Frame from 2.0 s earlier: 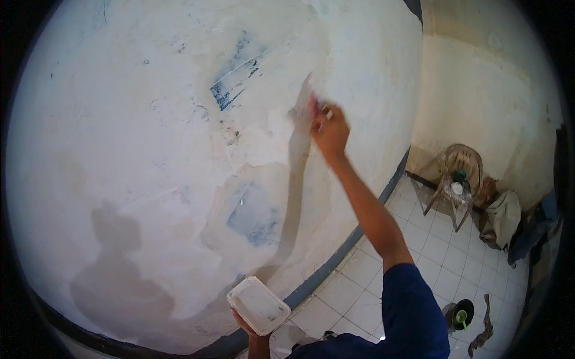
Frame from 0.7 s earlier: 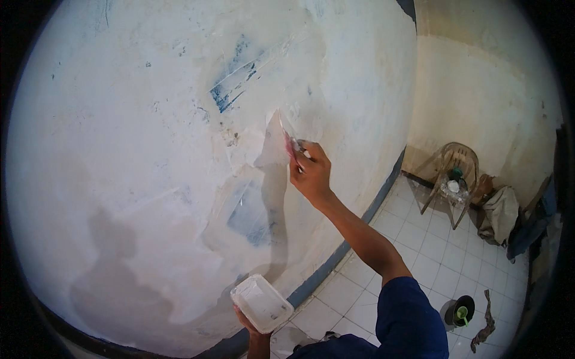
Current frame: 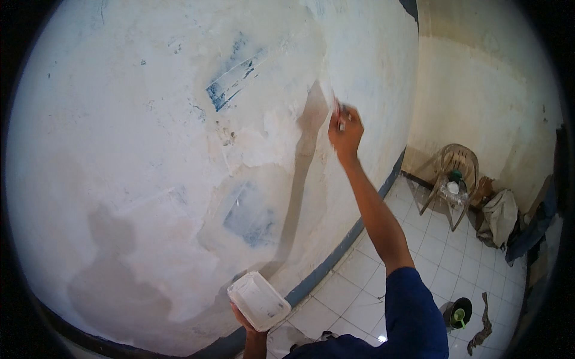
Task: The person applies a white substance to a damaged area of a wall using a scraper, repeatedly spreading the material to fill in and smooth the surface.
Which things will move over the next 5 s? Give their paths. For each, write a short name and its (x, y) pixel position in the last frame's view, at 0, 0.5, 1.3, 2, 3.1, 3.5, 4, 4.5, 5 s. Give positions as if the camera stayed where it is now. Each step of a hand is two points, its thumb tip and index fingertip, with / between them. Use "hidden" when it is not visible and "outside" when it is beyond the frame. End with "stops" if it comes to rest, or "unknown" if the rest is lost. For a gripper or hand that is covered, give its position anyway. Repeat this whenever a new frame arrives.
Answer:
red-handled wide scraper: (338, 108) (309, 134) (324, 83) (311, 147) (305, 132) (321, 57) (323, 94) (331, 90) (327, 111)
right hand: (334, 115)/(336, 107) (313, 146)/(310, 141) (330, 95)/(329, 87) (314, 159)/(312, 155) (302, 145)/(300, 137) (325, 68)/(324, 59) (320, 109)/(319, 102) (336, 102)/(334, 93) (328, 122)/(327, 113)

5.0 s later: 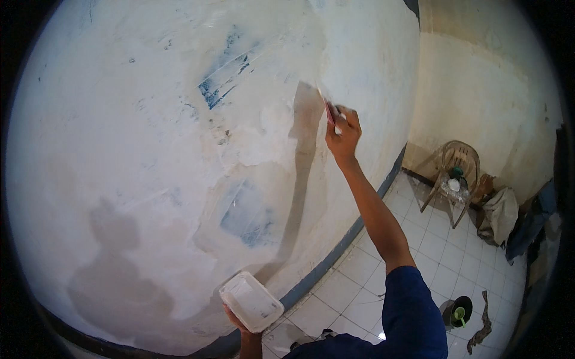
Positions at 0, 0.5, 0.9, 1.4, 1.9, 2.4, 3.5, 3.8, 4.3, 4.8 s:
red-handled wide scraper: (328, 107) (347, 97) (297, 145) (277, 138) (254, 160) (262, 121) (254, 158) (251, 188) (248, 205) (249, 188)
white rectangular plastic tub: (252, 302) (252, 302) (254, 300) (252, 300) (250, 303) (246, 305) (245, 309) (245, 311) stops
left hand: (223, 307)/(234, 288) (224, 309)/(233, 290) (222, 305)/(236, 285) (220, 306)/(236, 286) (220, 306)/(235, 288) (216, 309)/(230, 291) (217, 310)/(232, 295) (216, 311)/(232, 296) (233, 315)/(236, 298) (216, 311)/(232, 297)
right hand: (329, 119)/(327, 110) (345, 104)/(346, 95) (300, 162)/(298, 153) (280, 155)/(274, 146) (266, 175)/(263, 172) (270, 149)/(267, 142) (264, 177)/(250, 171) (265, 201)/(254, 197) (255, 231)/(252, 227) (258, 209)/(250, 197)

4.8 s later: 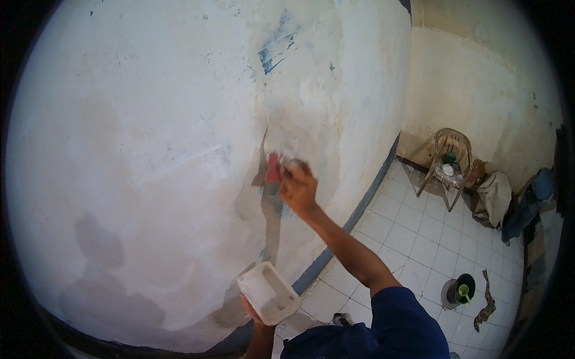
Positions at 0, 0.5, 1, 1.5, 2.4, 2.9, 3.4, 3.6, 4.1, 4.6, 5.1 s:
red-handled wide scraper: (279, 157) (298, 109) (315, 95) (289, 177) (267, 219) (280, 231) (317, 53) (279, 84) (346, 23) (339, 25) (323, 32)
left hand: (239, 295)/(254, 278) (239, 298)/(253, 281) (236, 299)/(254, 280) (232, 302)/(246, 283) (247, 304)/(243, 286) (231, 300)/(244, 282) (235, 298)/(250, 280) (235, 297)/(254, 277) stops
right hand: (286, 177)/(281, 165) (298, 134)/(296, 122) (321, 108)/(318, 104) (299, 191)/(294, 181) (277, 234)/(271, 226) (288, 243)/(281, 233) (328, 66)/(329, 56) (290, 111)/(282, 97) (345, 28)/(347, 28) (339, 32)/(340, 29) (325, 39)/(324, 33)

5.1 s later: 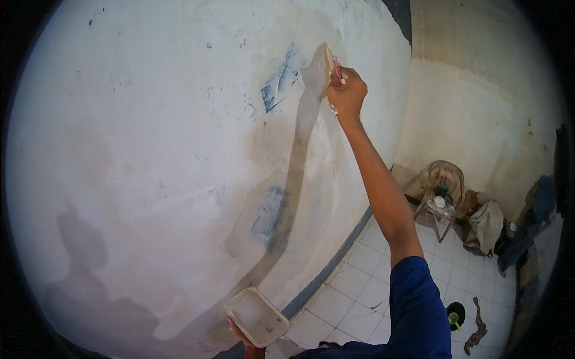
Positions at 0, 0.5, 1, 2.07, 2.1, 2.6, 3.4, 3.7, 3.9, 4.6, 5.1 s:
red-handled wide scraper: (334, 67) (303, 91) (324, 73) (364, 55) (361, 56) (341, 64) (349, 70) (328, 72) (312, 110) (336, 54) (350, 102)
white rectangular plastic tub: (257, 317) (269, 315) (272, 321) (275, 321) (276, 322) (278, 322) (281, 327) (276, 324) (281, 323) hidden hidden
left hand: (231, 319)/(246, 305) (239, 315)/(256, 302) (245, 326)/(261, 312) (248, 324)/(261, 308) (248, 324)/(262, 308) (245, 323)/(258, 306) (248, 328)/(260, 311) (249, 328)/(260, 312) (254, 326)/(267, 310) unknown
right hand: (335, 75)/(335, 68) (310, 106)/(309, 97) (325, 82)/(325, 81) (359, 68)/(359, 65) (361, 65)/(362, 61) (342, 74)/(342, 67) (348, 77)/(350, 74) (327, 79)/(325, 71) (310, 131)/(312, 123) (346, 71)/(336, 52) (349, 112)/(348, 98)

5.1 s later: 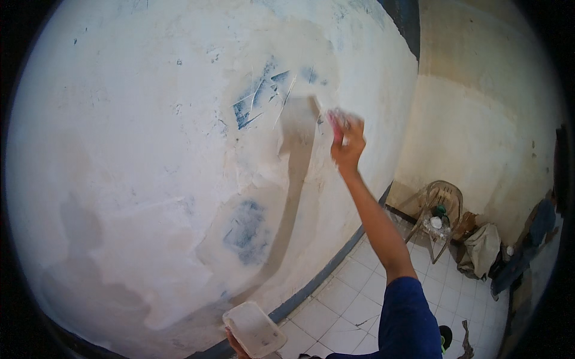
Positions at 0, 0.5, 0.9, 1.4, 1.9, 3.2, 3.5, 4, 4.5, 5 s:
red-handled wide scraper: (336, 118) (341, 122) (320, 85) (335, 140) (309, 54) (285, 99) (292, 137) (288, 151) (272, 113) (252, 144)
white rectangular plastic tub: hidden (256, 327) (254, 328) (250, 329) (247, 330) (246, 330) (245, 330) (239, 329) stops
right hand: (336, 129)/(334, 114) (348, 135)/(341, 119) (331, 104)/(321, 82) (341, 151)/(333, 138) (319, 72)/(311, 54) (299, 117)/(287, 102) (301, 151)/(288, 138) (296, 158)/(284, 148) (290, 131)/(273, 115) (267, 166)/(252, 151)

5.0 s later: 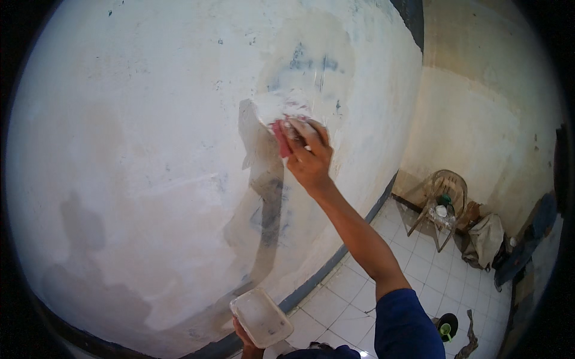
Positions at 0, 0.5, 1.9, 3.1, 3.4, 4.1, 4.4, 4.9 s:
red-handled wide scraper: (285, 124) (298, 82) (292, 62) (292, 74) (294, 160) (311, 138) (297, 42) (307, 163)
right hand: (298, 145)/(286, 130) (311, 102)/(299, 85) (309, 86)/(295, 66) (304, 101)/(292, 81) (308, 175)/(294, 160) (313, 150)/(307, 135) (316, 67)/(303, 45) (311, 170)/(305, 161)

